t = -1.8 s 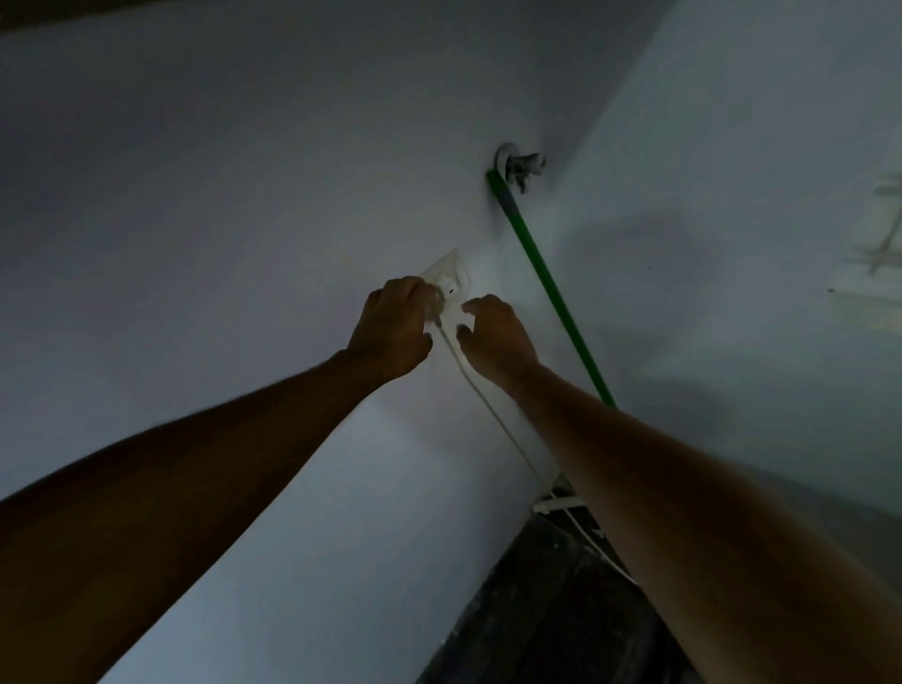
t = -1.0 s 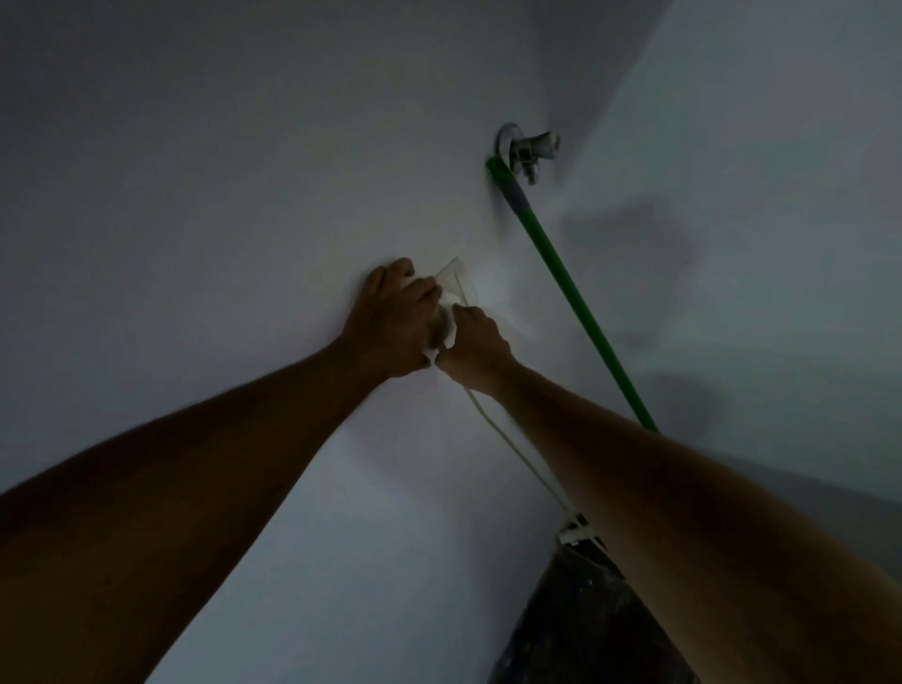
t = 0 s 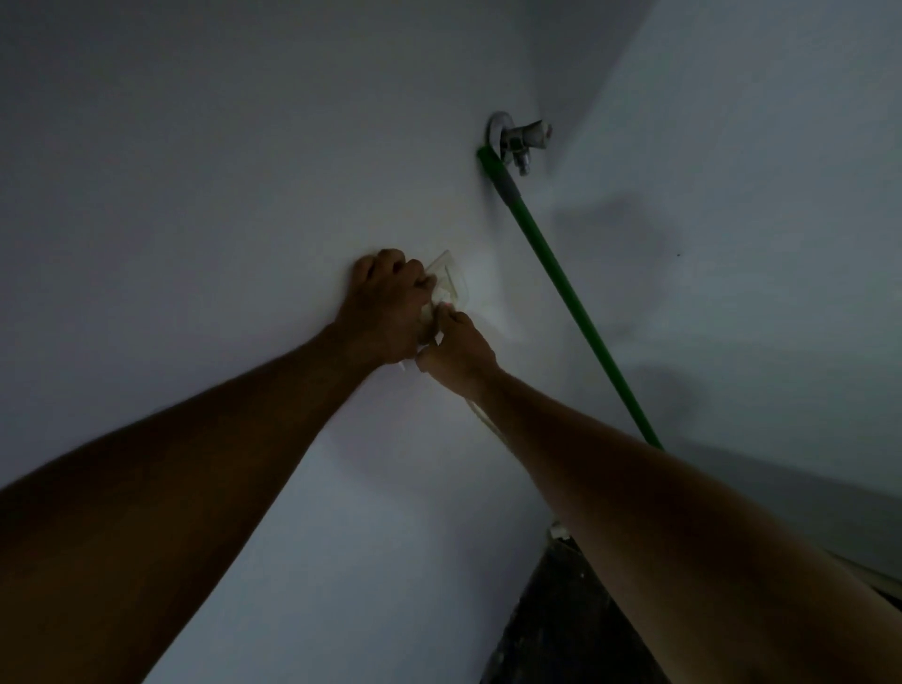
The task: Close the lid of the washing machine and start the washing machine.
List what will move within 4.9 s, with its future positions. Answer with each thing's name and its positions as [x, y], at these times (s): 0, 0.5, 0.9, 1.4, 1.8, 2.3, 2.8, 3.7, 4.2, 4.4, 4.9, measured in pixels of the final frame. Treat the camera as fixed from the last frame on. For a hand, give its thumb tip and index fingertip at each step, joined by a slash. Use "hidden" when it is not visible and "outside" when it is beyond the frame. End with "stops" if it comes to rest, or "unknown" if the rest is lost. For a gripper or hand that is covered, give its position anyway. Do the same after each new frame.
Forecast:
left hand: [422, 338]/[430, 276] [438, 328]/[430, 285] [428, 320]/[432, 288] [730, 414]/[665, 397] unknown
right hand: [399, 354]/[435, 313] [422, 318]/[443, 306] [458, 348]/[460, 318] [743, 458]/[708, 378] unknown

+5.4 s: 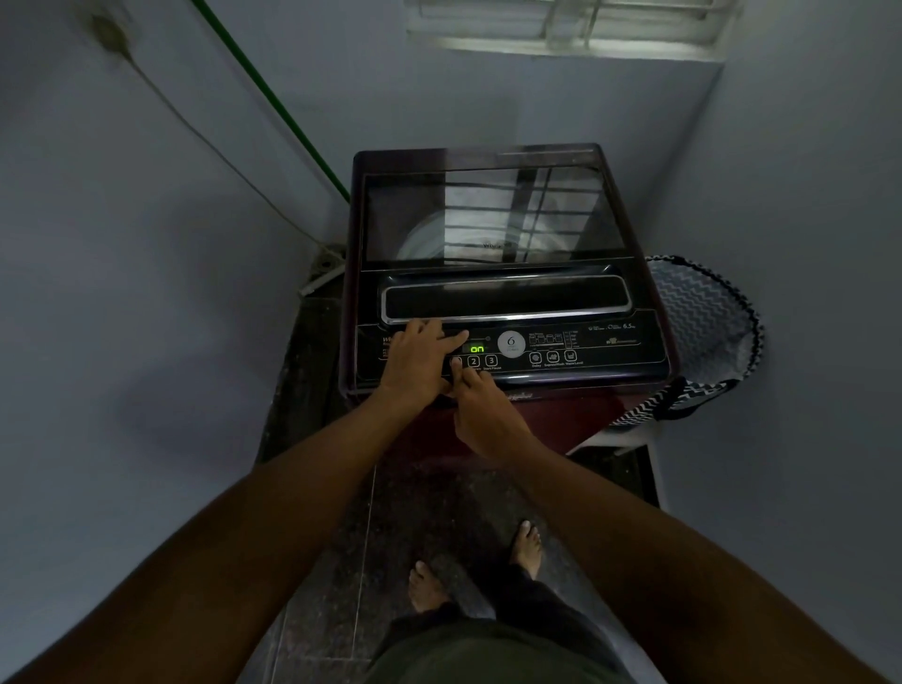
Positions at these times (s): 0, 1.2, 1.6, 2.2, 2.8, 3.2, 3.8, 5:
right hand: [460, 411]/[457, 359] [461, 413]/[460, 359] [459, 410]/[459, 356] [468, 397]/[471, 358] [470, 389]/[472, 357] [457, 382]/[470, 382] [469, 396]/[468, 369] [477, 409]/[474, 364]

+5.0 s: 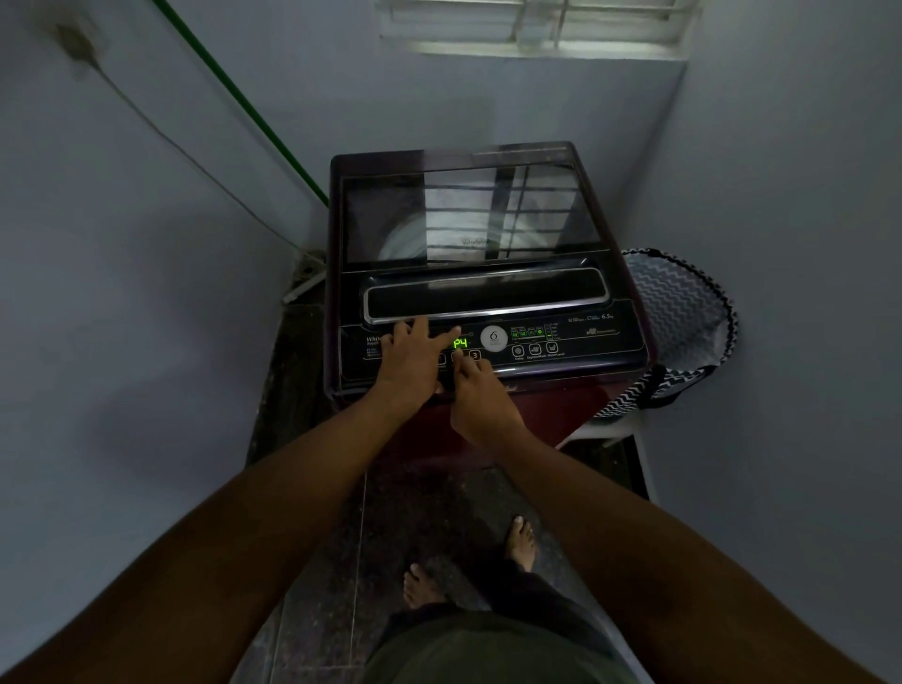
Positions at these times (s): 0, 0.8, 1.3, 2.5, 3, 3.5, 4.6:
left hand: [438, 388]/[455, 324] [440, 389]/[454, 325] [439, 390]/[455, 324] [465, 386]/[464, 322] stops
right hand: [462, 403]/[458, 359] [455, 400]/[444, 374] [467, 403]/[459, 354] [486, 382]/[482, 341] [485, 390]/[481, 347] [486, 403]/[484, 355] [470, 377]/[481, 376]

